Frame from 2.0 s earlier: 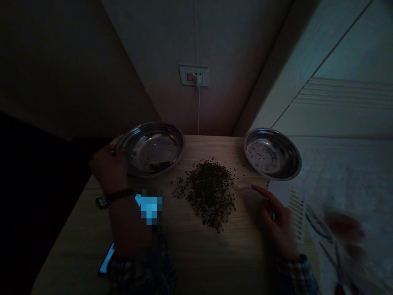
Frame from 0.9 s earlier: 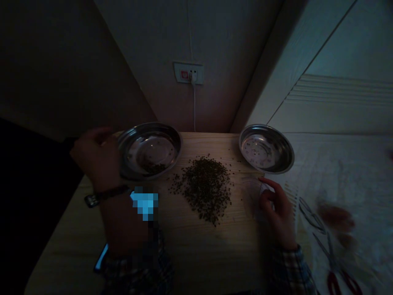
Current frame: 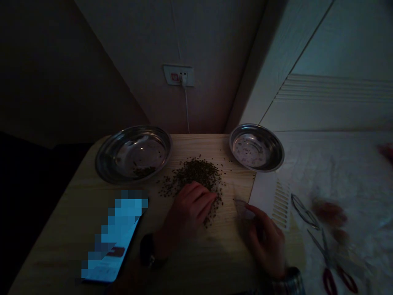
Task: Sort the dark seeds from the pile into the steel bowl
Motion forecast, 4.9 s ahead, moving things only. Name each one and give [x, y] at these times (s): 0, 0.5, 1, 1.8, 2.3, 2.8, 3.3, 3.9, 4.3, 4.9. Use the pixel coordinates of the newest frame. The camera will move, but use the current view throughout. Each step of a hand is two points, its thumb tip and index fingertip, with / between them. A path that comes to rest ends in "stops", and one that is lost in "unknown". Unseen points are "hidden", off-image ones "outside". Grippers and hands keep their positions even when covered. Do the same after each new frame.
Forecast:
clear plastic protractor: [243, 210] [243, 208] [237, 208] [234, 204] [233, 200] [235, 197] [236, 191] [232, 189] [233, 190] [240, 194]
left hand: [212, 200]/[218, 197] [194, 192]/[200, 187] [187, 188]/[193, 184] [177, 181]/[182, 177] [175, 181]/[182, 177] stops
right hand: [253, 224]/[249, 207] [252, 223]/[249, 207] [245, 224]/[241, 206] [242, 221]/[238, 202] [239, 216]/[237, 199] [236, 212]/[236, 203] [238, 205]/[239, 196] [236, 202]/[236, 193] [236, 202]/[236, 194] [246, 206]/[248, 199]

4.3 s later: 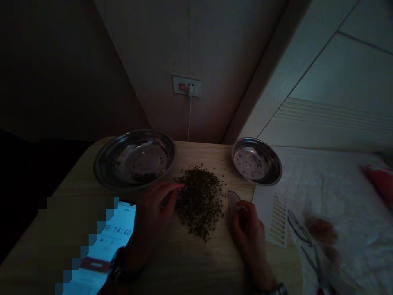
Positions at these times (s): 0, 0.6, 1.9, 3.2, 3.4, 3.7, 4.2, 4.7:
clear plastic protractor: [233, 202] [241, 207] [218, 251] [219, 248] [224, 247] [230, 242] [223, 247] [229, 240]
right hand: [236, 215]/[236, 207] [246, 220]/[248, 212] [231, 275]/[225, 273] [231, 269]/[226, 265] [235, 268]/[231, 263] [240, 264]/[238, 258] [235, 270]/[230, 266] [238, 262]/[237, 256]

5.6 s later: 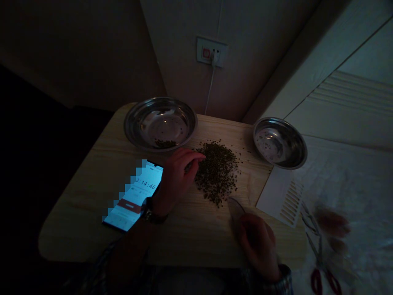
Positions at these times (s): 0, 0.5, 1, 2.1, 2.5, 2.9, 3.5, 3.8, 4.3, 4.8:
clear plastic protractor: [235, 209] [236, 209] [241, 207] [244, 205] [247, 204] [252, 203] [233, 218] [232, 217] [235, 214] [229, 216]
right hand: [242, 228]/[241, 222] [243, 227]/[242, 222] [246, 222]/[246, 216] [248, 219]/[249, 213] [251, 217]/[253, 212] [256, 216]/[259, 210] [245, 236]/[241, 232] [243, 236]/[239, 231] [244, 232]/[242, 227] [240, 234]/[236, 228]

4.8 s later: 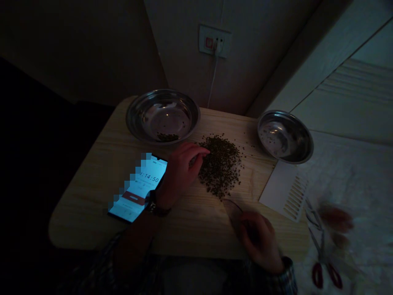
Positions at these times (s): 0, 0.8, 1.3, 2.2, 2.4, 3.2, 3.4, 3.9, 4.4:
clear plastic protractor: [232, 210] [236, 207] [240, 206] [243, 205] [242, 204] [244, 203] [247, 203] [245, 203] [249, 202]
right hand: [243, 227]/[240, 221] [246, 223]/[243, 218] [248, 223]/[247, 217] [252, 221]/[251, 217] [250, 220]/[250, 217] [251, 218]/[252, 214] [254, 217]/[255, 213] [252, 216]/[253, 212] [254, 214]/[257, 210]

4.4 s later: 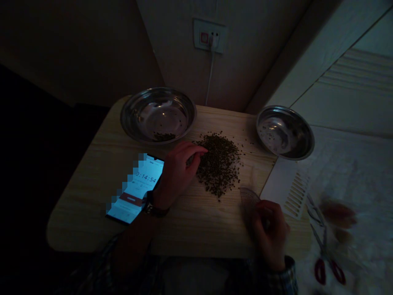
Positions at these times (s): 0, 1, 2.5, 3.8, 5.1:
clear plastic protractor: [248, 200] [246, 197] [257, 192] [245, 197] [251, 197]
right hand: [254, 212]/[257, 208] [252, 210]/[254, 206] [259, 205]/[264, 199] [251, 210]/[253, 204] [255, 209]/[256, 205]

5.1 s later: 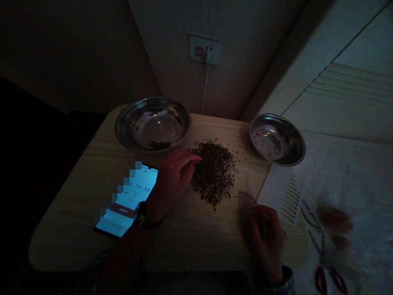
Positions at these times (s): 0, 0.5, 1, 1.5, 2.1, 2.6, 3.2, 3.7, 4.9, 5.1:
clear plastic protractor: [246, 204] [241, 202] [241, 200] [242, 199] [244, 198] [243, 197] [241, 197] [247, 196] [248, 198] [244, 199]
right hand: [251, 217]/[252, 213] [246, 216]/[246, 209] [246, 215]/[248, 209] [246, 214]/[248, 206] [248, 212]/[250, 203] [247, 212]/[249, 202] [246, 211]/[247, 201] [250, 208]/[252, 200] [251, 212]/[255, 203] [247, 214]/[250, 205]

